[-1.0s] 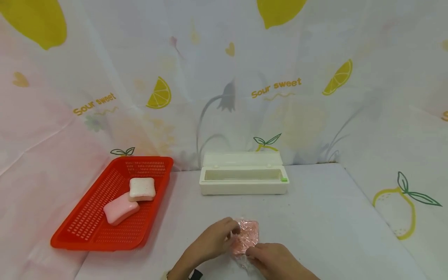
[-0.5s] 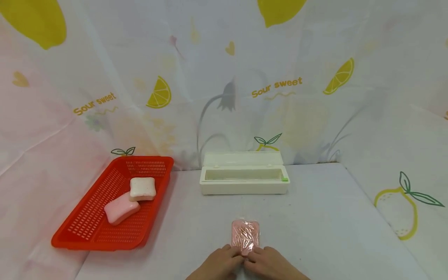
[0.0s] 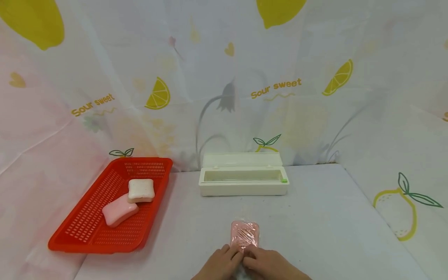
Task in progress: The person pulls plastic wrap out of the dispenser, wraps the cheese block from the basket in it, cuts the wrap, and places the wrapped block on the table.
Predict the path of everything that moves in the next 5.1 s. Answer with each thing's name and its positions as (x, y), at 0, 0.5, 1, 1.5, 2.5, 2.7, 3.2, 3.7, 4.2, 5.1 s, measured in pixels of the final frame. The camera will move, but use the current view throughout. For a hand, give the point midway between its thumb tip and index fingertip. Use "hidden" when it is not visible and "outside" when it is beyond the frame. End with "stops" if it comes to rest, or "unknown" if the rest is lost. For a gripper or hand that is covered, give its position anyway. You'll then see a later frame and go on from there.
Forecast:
left hand: (238, 270) (237, 260) (234, 256) (237, 248) (244, 251) (252, 253) (252, 257) (239, 247) stops
right hand: (242, 270) (239, 261) (239, 255) (238, 246) (245, 244) (253, 234) (261, 228) (263, 227) (262, 228) (260, 233)

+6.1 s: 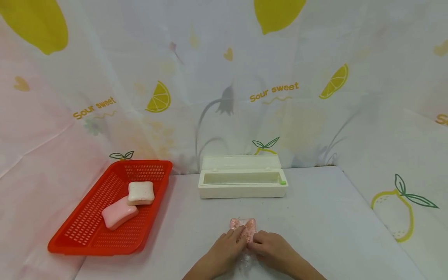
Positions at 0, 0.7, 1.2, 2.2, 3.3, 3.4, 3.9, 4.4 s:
left hand: (241, 246) (240, 251) (244, 246) (242, 238) (241, 244) (241, 241) (235, 223) (232, 224)
right hand: (247, 252) (244, 254) (241, 249) (242, 241) (246, 247) (245, 245) (247, 225) (249, 226)

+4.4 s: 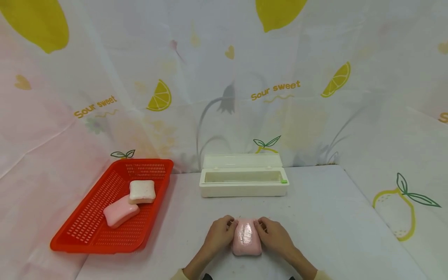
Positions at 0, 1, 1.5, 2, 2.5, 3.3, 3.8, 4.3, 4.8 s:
pink block wrapped in plastic film: (246, 237) (249, 238) (249, 233) (293, 210) (311, 200) stops
left hand: (233, 223) (238, 239) (232, 236) (229, 236) (226, 237) (220, 208) (218, 181) stops
right hand: (250, 224) (245, 243) (249, 236) (293, 214) (313, 205) (296, 190) (267, 181) (263, 184) (263, 179)

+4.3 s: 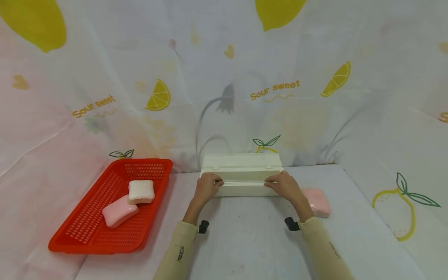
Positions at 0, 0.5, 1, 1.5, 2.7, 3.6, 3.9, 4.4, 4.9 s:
clear plastic wrap sheet: (244, 182) (244, 179) (245, 176) (243, 175) (246, 170) (247, 162) (247, 158) stops
left hand: (220, 183) (219, 180) (222, 177) (214, 175) (218, 166) (214, 153) (211, 145) (206, 139) (197, 137)
right hand: (262, 184) (263, 179) (261, 175) (262, 174) (268, 163) (274, 146) (277, 139) (286, 132) (293, 133)

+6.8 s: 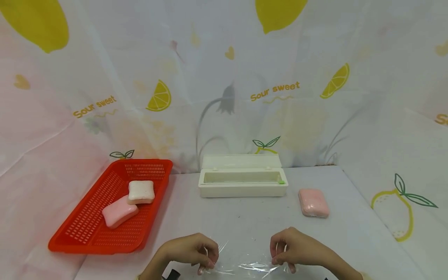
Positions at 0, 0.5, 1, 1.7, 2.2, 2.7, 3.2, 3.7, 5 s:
left hand: (209, 267) (211, 273) (211, 273) (213, 276) (213, 276) (214, 276) (202, 244) (168, 197) (138, 189)

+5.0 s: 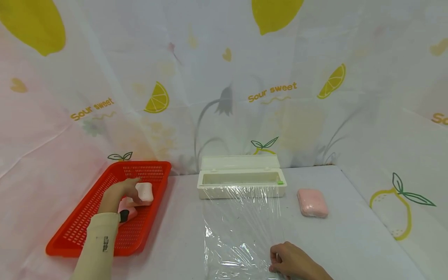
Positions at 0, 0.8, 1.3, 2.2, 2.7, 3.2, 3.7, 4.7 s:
white block: (141, 194) (142, 195) (136, 190) (156, 187) (186, 197) (210, 208) (233, 219) (243, 232)
left hand: (137, 191) (134, 194) (126, 191) (147, 189) (177, 199) (200, 209) (221, 220) (234, 235)

